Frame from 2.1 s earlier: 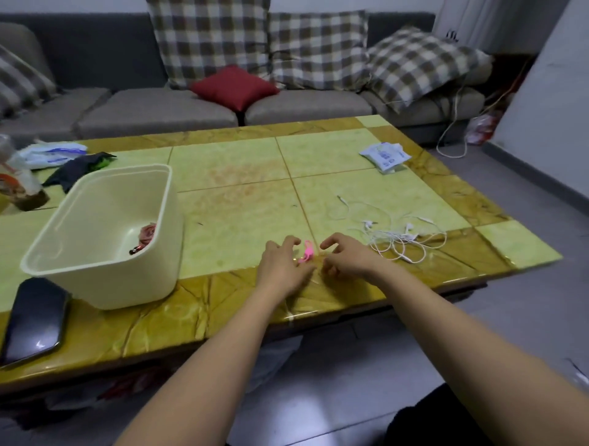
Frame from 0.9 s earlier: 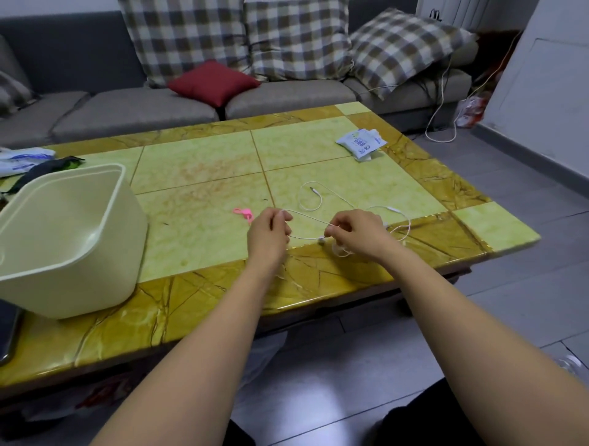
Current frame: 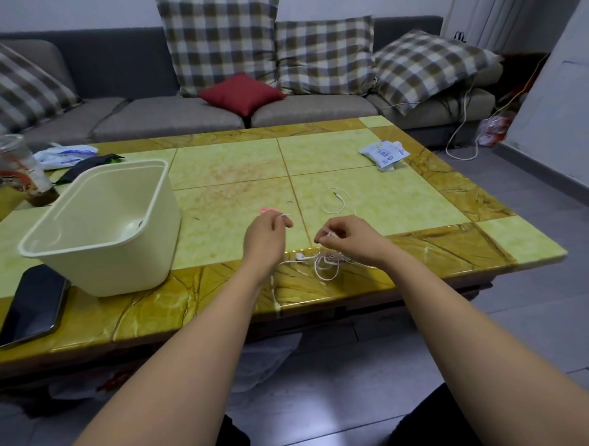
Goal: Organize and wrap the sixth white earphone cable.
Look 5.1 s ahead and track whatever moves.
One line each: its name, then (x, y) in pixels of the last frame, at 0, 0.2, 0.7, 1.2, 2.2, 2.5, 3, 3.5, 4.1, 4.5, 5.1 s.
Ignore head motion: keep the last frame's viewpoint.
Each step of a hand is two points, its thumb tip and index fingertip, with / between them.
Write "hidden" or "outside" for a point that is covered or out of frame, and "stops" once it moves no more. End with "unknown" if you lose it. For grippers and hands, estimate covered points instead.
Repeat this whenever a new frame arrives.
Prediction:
white wired earphones: (318, 256) (316, 232) (320, 251) (323, 206) (314, 243) (313, 245) (294, 222) (297, 242) (282, 246) (296, 236) (275, 226)
white wired earphones: (333, 253) (353, 246) (346, 249) (351, 222) (334, 252) (333, 252) (354, 227) (319, 251) (348, 249) (364, 244) (332, 265)
left hand: (277, 215)/(291, 222) (238, 216)/(253, 216) (307, 224)/(309, 207) (261, 204)/(274, 209) (287, 222)/(285, 201) (300, 229)/(308, 238) (262, 214)/(270, 219) (293, 215)/(300, 220) (263, 210)/(274, 213) (285, 206)/(294, 212) (251, 215)/(258, 223)
right hand: (318, 238)/(316, 242) (346, 208)/(337, 210) (317, 227)/(310, 233) (342, 199)/(339, 196) (311, 233)/(313, 235) (314, 243)/(316, 232) (368, 205)/(361, 205) (301, 233)/(296, 214) (370, 206)/(363, 196) (297, 227)/(290, 227) (305, 219)/(299, 226)

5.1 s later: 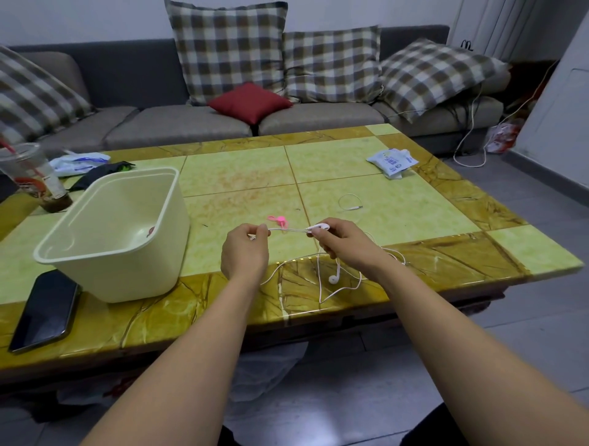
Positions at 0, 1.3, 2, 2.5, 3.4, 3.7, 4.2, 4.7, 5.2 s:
white wired earphones: (283, 235) (251, 233) (223, 265) (224, 266) (225, 266) (217, 267) (220, 267) (226, 266) (224, 270)
white wired earphones: (341, 274) (346, 278) (342, 279) (339, 282) (325, 276) (324, 282) (343, 280) (348, 237) (388, 229)
left hand: (260, 223)/(267, 230) (236, 232)/(249, 231) (259, 230)/(269, 233) (300, 239)/(305, 226) (269, 227)/(281, 232) (247, 235)/(261, 237) (261, 238)/(276, 243) (292, 235)/(303, 244) (290, 237)/(286, 225)
right hand: (314, 227)/(307, 234) (327, 231)/(327, 244) (319, 233)/(319, 249) (300, 239)/(302, 248) (317, 234)/(316, 243) (306, 245)/(303, 249) (332, 281)/(333, 274) (357, 220)/(356, 200) (314, 241)/(313, 251)

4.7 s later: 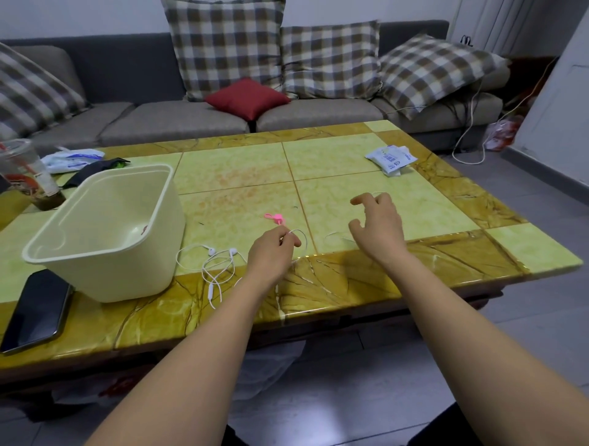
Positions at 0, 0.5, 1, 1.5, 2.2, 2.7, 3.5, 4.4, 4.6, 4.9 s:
white wired earphones: (221, 265) (219, 269) (221, 270) (220, 267) (222, 273) (227, 274) (293, 270) (298, 272) (306, 253) (283, 223)
white wired earphones: (345, 235) (386, 231) stops
left hand: (288, 233)/(300, 243) (287, 236)/(282, 223) (305, 235)/(316, 253) (288, 220)/(293, 230) (306, 244)/(319, 261) (295, 225)/(305, 237) (307, 228)/(315, 240) (297, 228)/(306, 239) (300, 242)/(308, 259) (266, 205)/(281, 206)
right hand: (355, 218)/(354, 198) (311, 240)/(310, 250) (328, 222)/(331, 231) (307, 227)/(307, 239) (329, 222)/(329, 235) (310, 248)/(317, 266) (325, 225)/(323, 239) (305, 248)/(305, 268) (317, 232)/(318, 246) (304, 256)/(305, 276)

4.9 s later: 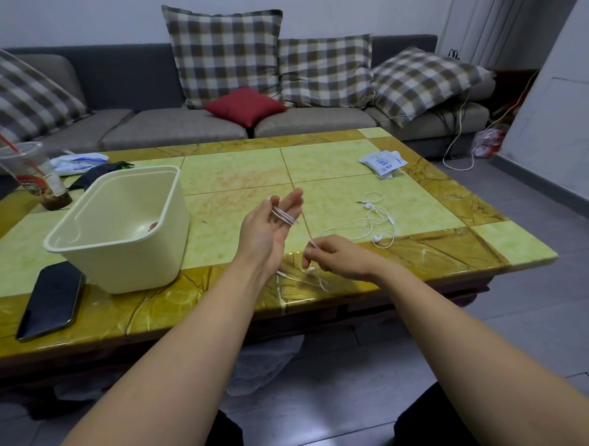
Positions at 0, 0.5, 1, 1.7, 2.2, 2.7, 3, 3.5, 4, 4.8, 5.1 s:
white wired earphones: (284, 217) (306, 225) (279, 229) (275, 222) (307, 245) (303, 242) (299, 246) (293, 241) (290, 260) (291, 253) (282, 252)
left hand: (269, 200)/(283, 201) (299, 210)/(305, 227) (271, 216)/(271, 228) (263, 207)/(280, 207) (297, 233)/(302, 254) (292, 216)/(299, 232) (289, 222)/(302, 244) (282, 223)/(291, 238) (281, 232)/(297, 233) (281, 241)/(291, 249) (274, 234)/(273, 246)
right hand: (304, 248)/(305, 266) (321, 209)/(320, 224) (334, 225)/(326, 215) (291, 250)/(297, 268) (308, 232)/(306, 234) (304, 231)/(293, 239) (302, 234)/(297, 243) (298, 232)/(294, 247) (288, 245)/(291, 259) (290, 235)/(296, 249) (278, 232)/(284, 246)

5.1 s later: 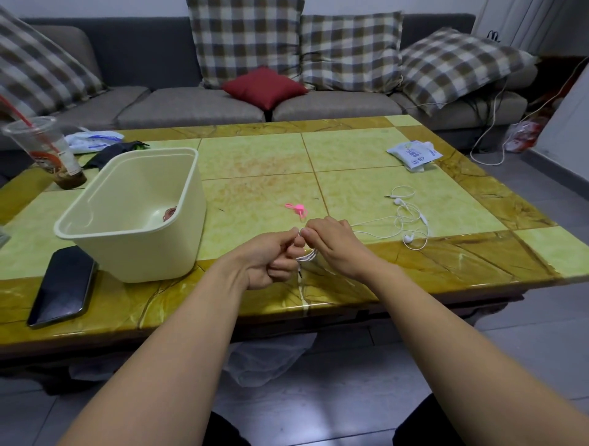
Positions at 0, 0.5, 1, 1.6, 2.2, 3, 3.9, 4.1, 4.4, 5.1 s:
white wired earphones: (306, 250) (281, 227) (272, 226) (284, 236) (288, 237) (298, 237) (290, 238) (295, 240) stops
pink cable tie: (297, 209) (297, 209) (313, 202) (303, 228) (312, 225) (315, 233) (304, 237) (311, 234) (313, 235) (315, 239)
pink cable tie: hidden hidden hidden (309, 217) (314, 219) (317, 227) hidden hidden hidden hidden
left hand: (298, 230)/(298, 243) (275, 218)/(277, 224) (267, 224)/(268, 225) (280, 221)/(284, 229) (311, 224)/(297, 236) (307, 232)/(297, 247) (301, 227)/(303, 244) (306, 228)/(307, 245) (308, 227)/(308, 247) (311, 232)/(302, 251)
right hand: (303, 228)/(309, 243) (295, 206)/(286, 208) (304, 216)/(304, 214) (301, 227)/(300, 217) (303, 234)/(308, 228) (311, 245)/(311, 235) (306, 233)/(313, 214) (304, 245)/(307, 237) (310, 243)/(309, 238) (313, 244)/(310, 239)

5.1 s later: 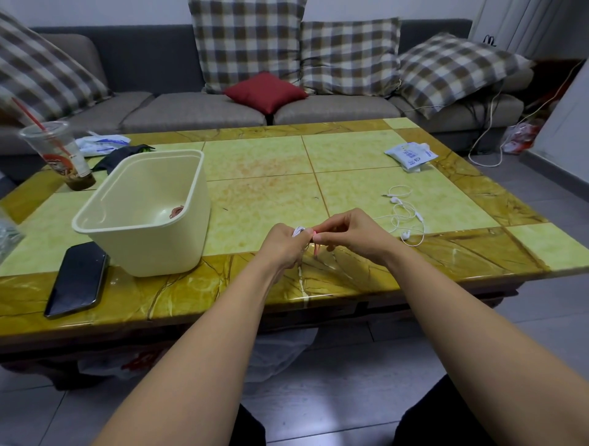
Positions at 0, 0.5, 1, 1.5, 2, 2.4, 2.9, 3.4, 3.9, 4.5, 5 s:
white wired earphones: (299, 234) (296, 229) (293, 228) (319, 245) (316, 239) (315, 237) (318, 239) (316, 242) (314, 242) (317, 246) (304, 242)
pink cable tie: (315, 235) (314, 233) (306, 236) (313, 228) (325, 234) (310, 240) (319, 222) (319, 230) (313, 224) (314, 223) (302, 226)
left hand: (311, 228)/(302, 245) (308, 225)/(306, 240) (303, 223)/(302, 240) (312, 233)/(311, 247) (304, 231)/(305, 242) (301, 224)/(298, 237) (310, 221)/(309, 229) (329, 231)/(327, 225) (319, 217)/(314, 229) (317, 218)/(321, 236) (300, 213)/(301, 227)
right hand: (313, 238)/(310, 234) (341, 221)/(330, 230) (314, 230)/(312, 238) (319, 226)/(318, 233) (315, 240)/(312, 244) (313, 239)/(310, 245) (318, 226)/(319, 240) (317, 233)/(307, 243) (312, 237)/(306, 247) (328, 250)/(323, 256) (310, 234)/(304, 230)

